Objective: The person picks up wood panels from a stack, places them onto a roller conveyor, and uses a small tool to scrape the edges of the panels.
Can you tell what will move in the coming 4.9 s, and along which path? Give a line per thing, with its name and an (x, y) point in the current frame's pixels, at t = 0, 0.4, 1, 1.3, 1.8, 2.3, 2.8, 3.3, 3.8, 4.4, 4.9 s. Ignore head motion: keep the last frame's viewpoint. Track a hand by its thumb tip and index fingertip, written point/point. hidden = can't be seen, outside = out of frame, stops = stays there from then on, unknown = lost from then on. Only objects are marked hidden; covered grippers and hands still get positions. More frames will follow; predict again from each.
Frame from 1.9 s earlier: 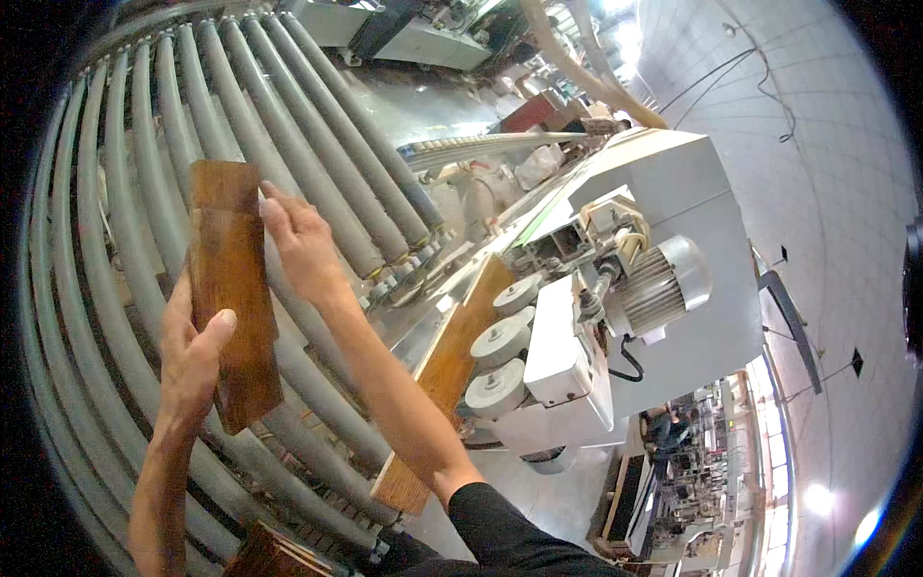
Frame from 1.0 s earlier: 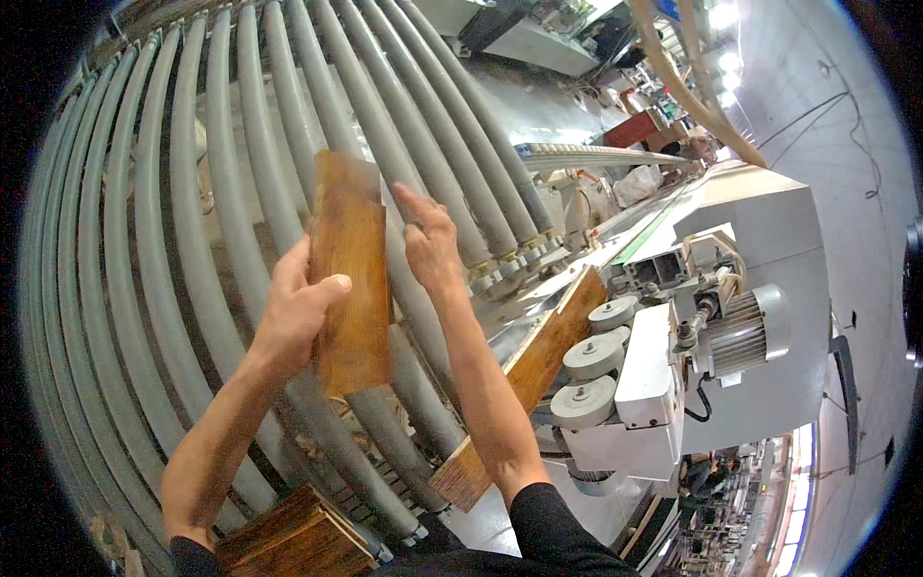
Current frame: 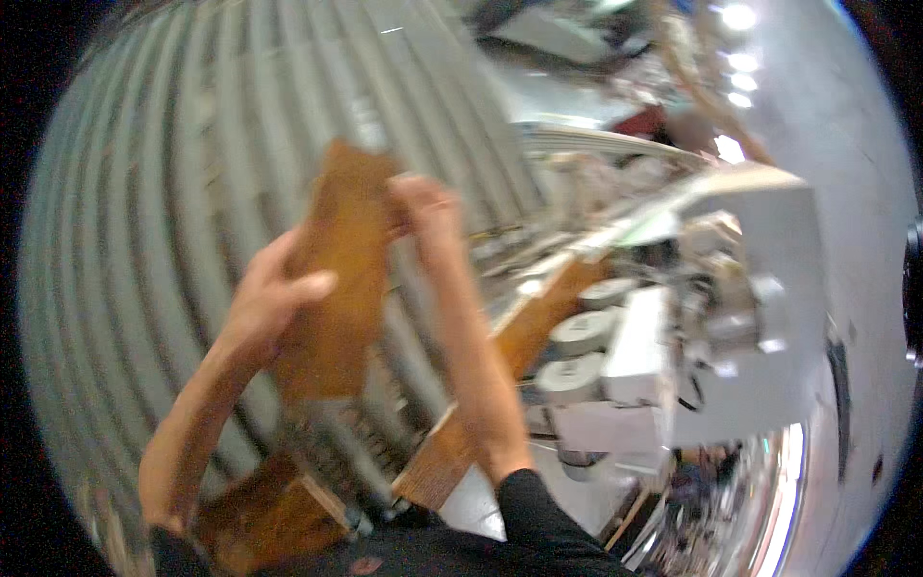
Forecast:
brown wood panel: (335, 281) (218, 277) (168, 530) (173, 388) (293, 335) (287, 334) (302, 320) (304, 311) (311, 292) (335, 258) (332, 259)
brown wood panel: hidden hidden (130, 530) (188, 359) (360, 310) (338, 291) (347, 265) (366, 260) (377, 257) (410, 202) hidden
brown wood panel: (437, 459) (437, 459) (437, 459) (437, 459) (437, 459) (437, 459) (437, 459) (437, 459) (437, 459) (355, 471) (390, 444)
left hand: (341, 282)/(346, 227) (187, 292)/(179, 221) (152, 556)/(116, 511) (156, 401)/(148, 346) (292, 335)/(292, 281) (289, 328)/(285, 277) (302, 318)/(293, 263) (305, 319)/(296, 258) (316, 280)/(314, 235) (348, 294)/(321, 238) (426, 493)/(403, 456)
right hand: (403, 185)/(395, 194) (314, 317)/(297, 293) (349, 462)/(339, 437) (454, 437)/(452, 427) (399, 271)/(397, 251) (377, 230)/(362, 225) (374, 230)/(379, 227) (353, 249)/(352, 248) (386, 232)/(375, 234) (400, 514)/(415, 505) (434, 518)/(421, 502)

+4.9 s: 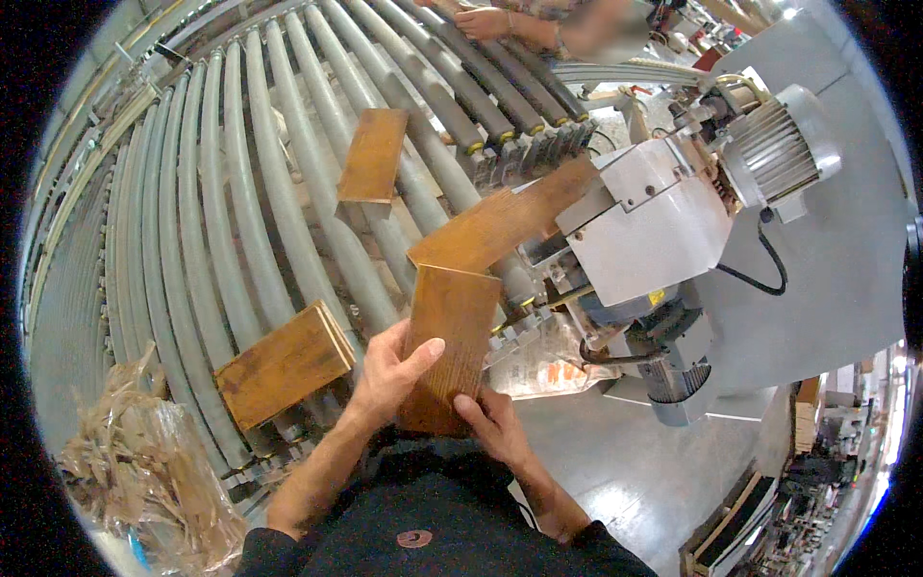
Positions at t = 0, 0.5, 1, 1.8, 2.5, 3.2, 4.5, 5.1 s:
brown wood panel: (448, 346) (402, 306) (427, 324) (386, 223) (380, 190) (397, 307) (368, 317) (349, 313)
brown wood panel: (464, 239) (464, 239) (464, 239) (464, 239) (464, 239) (464, 239) (448, 222) (446, 260)
brown wood panel: (551, 195) (551, 195) (551, 195) (551, 195) (440, 202) hidden (371, 281) (357, 245)
left hand: (437, 339)/(429, 311) (382, 291)/(387, 280) (419, 304)/(425, 291) (383, 210)/(383, 213) (378, 158)/(393, 165) (380, 300)/(360, 249) (333, 308)/(340, 287) (324, 316)/(313, 280)
right hand: (460, 399)/(456, 388) (459, 345)/(443, 343) (464, 264)/(459, 262) (445, 256)/(486, 244) (445, 237)/(438, 253) (433, 243)/(415, 245) (462, 246)/(463, 221) (440, 298)/(431, 270)

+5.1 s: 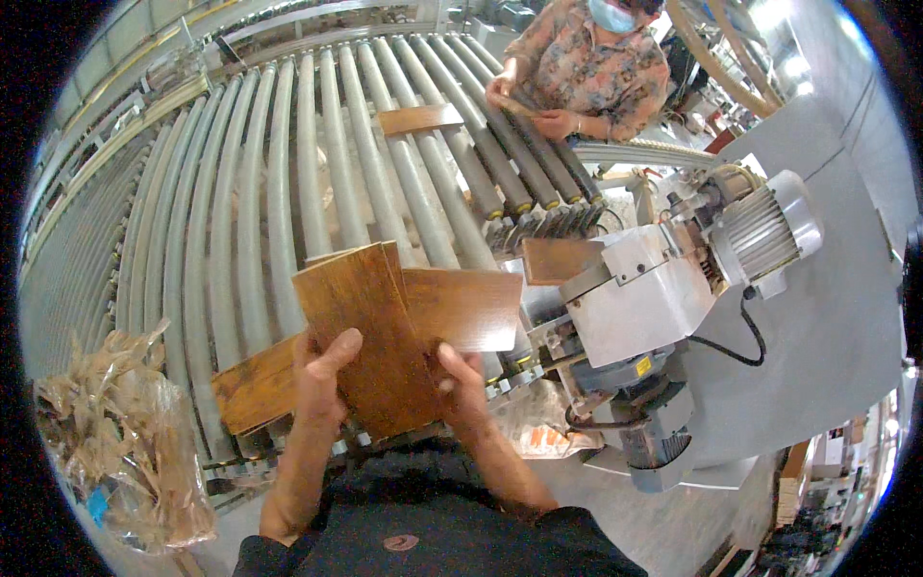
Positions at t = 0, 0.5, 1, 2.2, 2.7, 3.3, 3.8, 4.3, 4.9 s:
brown wood panel: (366, 340) (332, 329) (369, 374) (386, 362) (347, 350) (379, 384) (385, 390) (436, 371) (445, 308)
brown wood panel: (459, 310) (411, 330) (412, 335) (423, 323) (428, 235) (415, 236) stops
brown wood panel: (392, 281) (362, 289) (382, 289) hidden (380, 306) hidden hidden (410, 443) (402, 425)
left hand: (349, 336)/(341, 305) (313, 319)/(313, 291) (355, 350)/(356, 324) (370, 317)/(371, 306) (329, 300)/(332, 289) (335, 367)/(325, 347) (361, 382)/(348, 365) (421, 400)/(410, 396) (373, 382)/(381, 383)
right hand: (449, 341)/(443, 317) (441, 342)/(430, 327) (428, 316)/(429, 286) (436, 271)/(426, 268) (456, 180)/(458, 176) (366, 314)/(360, 299) (376, 334)/(373, 311) (461, 305)/(442, 308) (472, 244)/(456, 251)

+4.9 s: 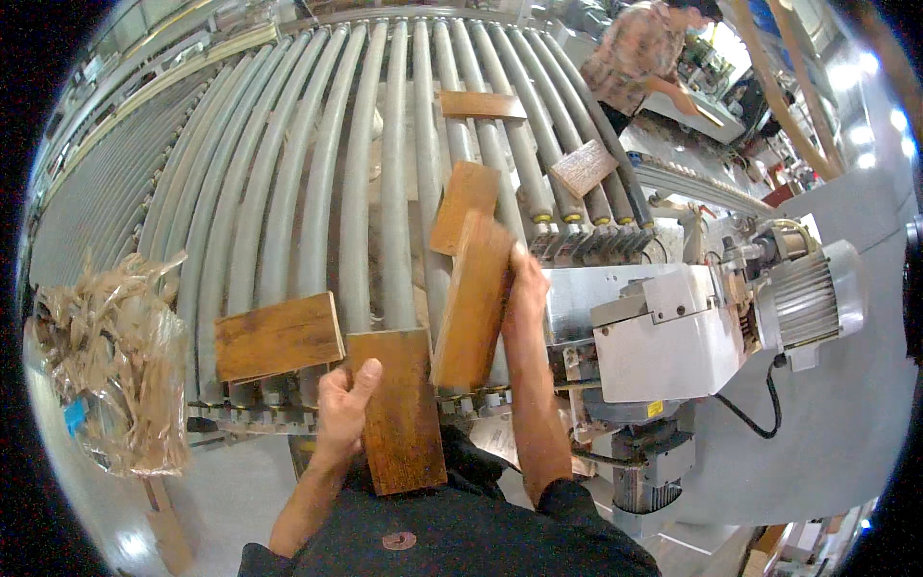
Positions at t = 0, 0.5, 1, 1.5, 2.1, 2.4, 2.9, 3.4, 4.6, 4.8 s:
brown wood panel: (473, 303) (477, 235) (477, 235) (477, 235) (477, 235) hidden hidden hidden hidden hidden
brown wood panel: (397, 411) (381, 382) (394, 385) (476, 221) (481, 227) (481, 227) (481, 227) hidden hidden hidden
stack of brown wood panels: (278, 338) (278, 338) (278, 338) (278, 338) (274, 364) (295, 381) (276, 510) outside (134, 541) (121, 531)
left hand: (378, 362)/(386, 364) (335, 331)/(353, 330) (354, 333)/(370, 325) (243, 396)/(224, 383) (270, 403)/(243, 359) (296, 422)/(254, 370) (295, 550)/(244, 520) outside (142, 554)/(151, 551) (128, 543)/(137, 542)
right hand: (516, 243)/(498, 247) (383, 303)/(387, 285) (408, 299)/(397, 287) (464, 201)/(474, 178) (325, 385)/(338, 289) (345, 405)/(347, 320) (325, 520)/(315, 448) outside/(312, 550) (127, 525)/(134, 517) (114, 516)/(121, 507)

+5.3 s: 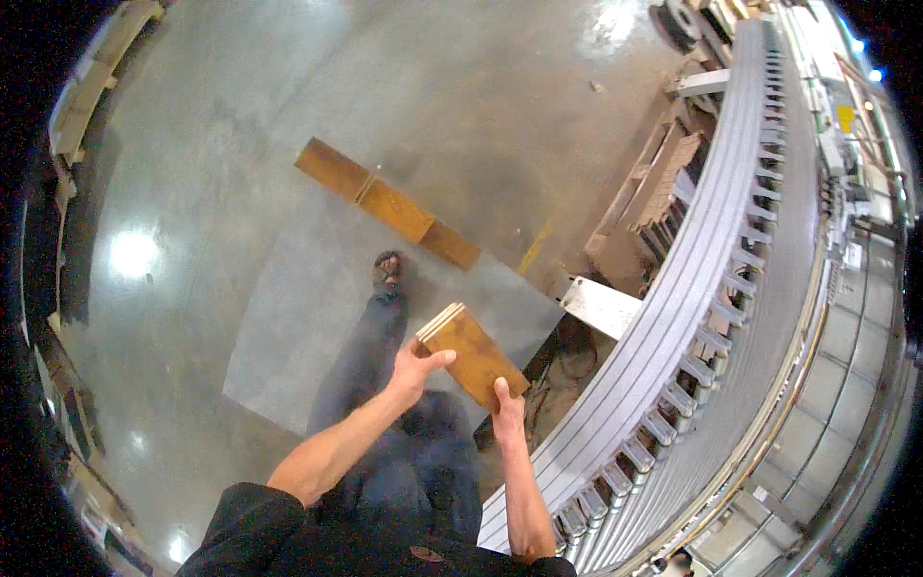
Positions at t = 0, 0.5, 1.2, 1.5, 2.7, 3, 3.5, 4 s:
stack of brown wood panels: (473, 356) (473, 273) (453, 253) stops
left hand: (451, 355)/(441, 334) (457, 271)/(450, 264) (440, 254)/(429, 247) (446, 251)/(433, 245) (449, 255)/(438, 249) (434, 258)/(418, 247) (413, 231)/(402, 222) (359, 199)/(321, 195)
right hand: (501, 379)/(500, 366) (494, 282)/(495, 281) (472, 261)/(476, 262) (474, 257)/(473, 258) (444, 248)/(453, 226) (444, 228)/(452, 212) (413, 222)/(422, 203) (379, 185)/(362, 160)

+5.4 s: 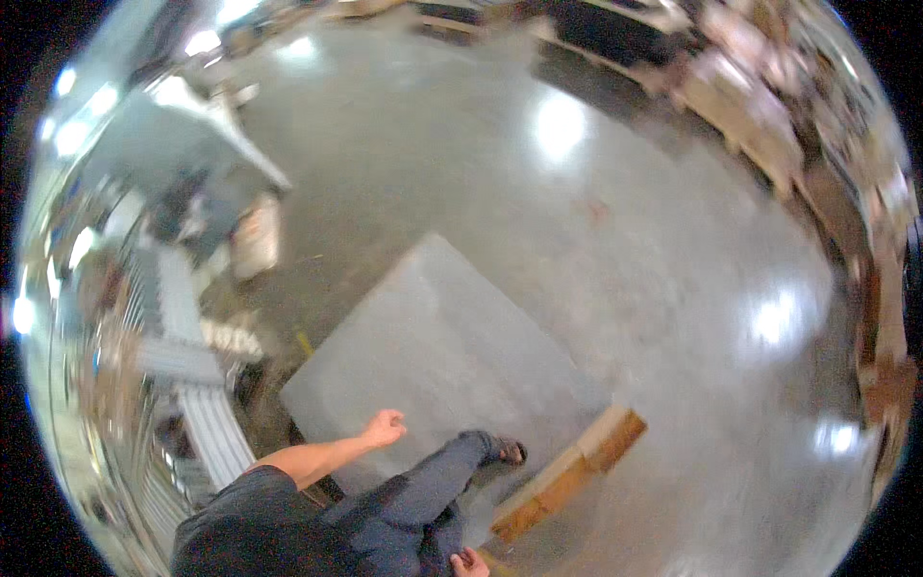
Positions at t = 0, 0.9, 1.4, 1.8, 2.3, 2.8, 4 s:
blue-handled scraper knife: hidden (122, 365) (119, 371) (128, 337) (190, 279) (172, 305) (149, 305)
left hand: (409, 430)/(404, 418) (220, 403)/(226, 402) (108, 363)/(102, 365) (114, 312)/(111, 317) (168, 267)/(170, 268) (153, 290)/(157, 296) (133, 284)/(137, 291)
right hand: (454, 554)/(465, 549) (358, 374)/(373, 368) (301, 297)/(306, 292) (290, 227)/(294, 224) (211, 244)/(214, 242) (134, 269)/(138, 267) (126, 293)/(132, 294)

